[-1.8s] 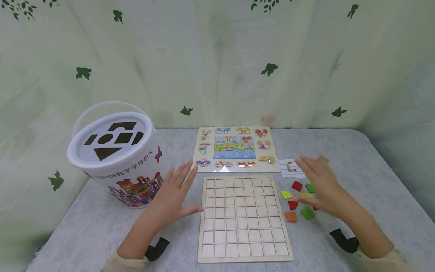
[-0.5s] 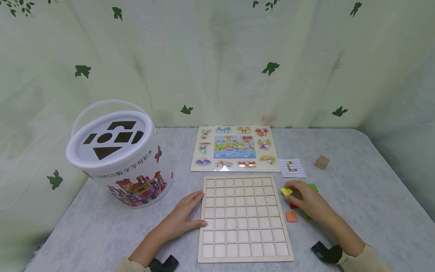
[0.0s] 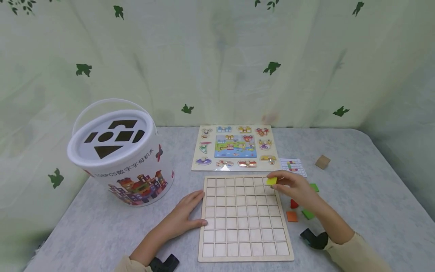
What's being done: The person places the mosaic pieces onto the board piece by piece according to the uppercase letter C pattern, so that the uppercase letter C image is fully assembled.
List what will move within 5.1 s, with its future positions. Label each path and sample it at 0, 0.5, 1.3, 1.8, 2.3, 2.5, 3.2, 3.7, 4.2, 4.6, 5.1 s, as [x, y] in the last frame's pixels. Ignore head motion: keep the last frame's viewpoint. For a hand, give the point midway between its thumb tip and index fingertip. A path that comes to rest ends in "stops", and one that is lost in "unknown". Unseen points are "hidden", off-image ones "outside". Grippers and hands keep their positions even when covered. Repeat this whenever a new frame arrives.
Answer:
yellow quarter-circle tile: [272, 181] [238, 181] [230, 191] stops
red square tile: [298, 186] [298, 186] [298, 186] [298, 186] [298, 186] [298, 186] [298, 186] [297, 186] [295, 185] [288, 181] [259, 179]
right hand: [265, 182] [234, 180] [226, 190] [226, 191] [244, 180] [263, 177] [285, 183] [287, 185] [286, 187] [278, 182] [250, 180]

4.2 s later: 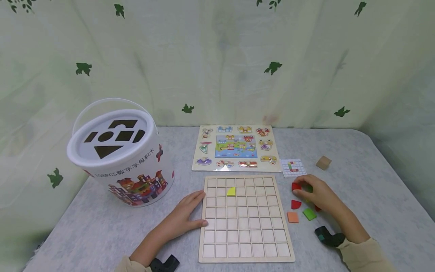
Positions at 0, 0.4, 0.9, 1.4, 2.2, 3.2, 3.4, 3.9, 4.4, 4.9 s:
red square tile: [296, 186] [289, 182] [260, 179] [245, 187] [241, 191] stops
yellow quarter-circle tile: [310, 197] [310, 197] [310, 197] [310, 197] [310, 197] [310, 197] [310, 197] [309, 197] [308, 198] [303, 189]
right hand: [287, 188] [279, 183] [251, 180] [236, 188] [236, 190] [266, 184] [282, 188] [298, 196] [299, 200] [293, 189]

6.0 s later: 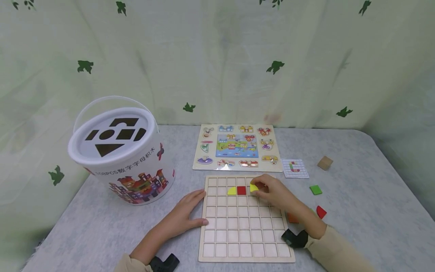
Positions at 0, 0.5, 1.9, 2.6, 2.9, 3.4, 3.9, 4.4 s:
green square tile: [311, 215] [311, 215] [311, 215] [311, 215] [310, 212] [287, 195] [248, 184] [239, 197]
right hand: [245, 188] [244, 190] [298, 196] [301, 216] [299, 213] [278, 195] [241, 185] [231, 197]

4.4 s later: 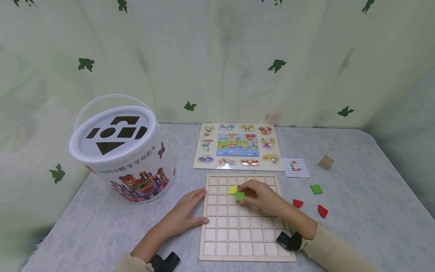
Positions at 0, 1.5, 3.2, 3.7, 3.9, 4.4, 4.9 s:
green square tile: [316, 189] [316, 189] [316, 190] [310, 186] [300, 183] [260, 179] [239, 201]
right hand: [232, 196] [229, 197] [308, 190] [301, 188] [292, 185] [252, 182] [231, 203]

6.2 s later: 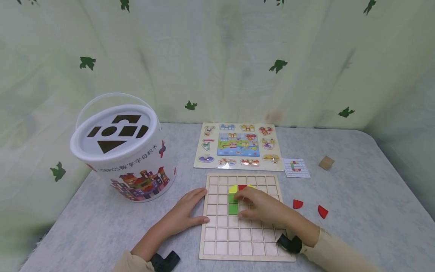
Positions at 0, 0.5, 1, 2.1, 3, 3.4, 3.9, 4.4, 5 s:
red quarter-circle tile: [298, 204] [298, 204] [297, 204] [290, 197] [240, 223] [234, 221] stops
right hand: [229, 207] [265, 198] [287, 204] [283, 200] [233, 224] [227, 223] [227, 221] [237, 221] [277, 215]

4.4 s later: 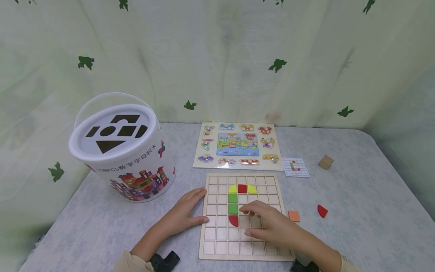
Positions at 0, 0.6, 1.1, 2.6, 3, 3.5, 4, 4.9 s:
orange square tile: [294, 216] [294, 216] [294, 216] [247, 221] stops
right hand: [236, 221] [277, 214] [287, 217] [239, 222] [237, 221] [245, 216] [289, 205] [312, 212]

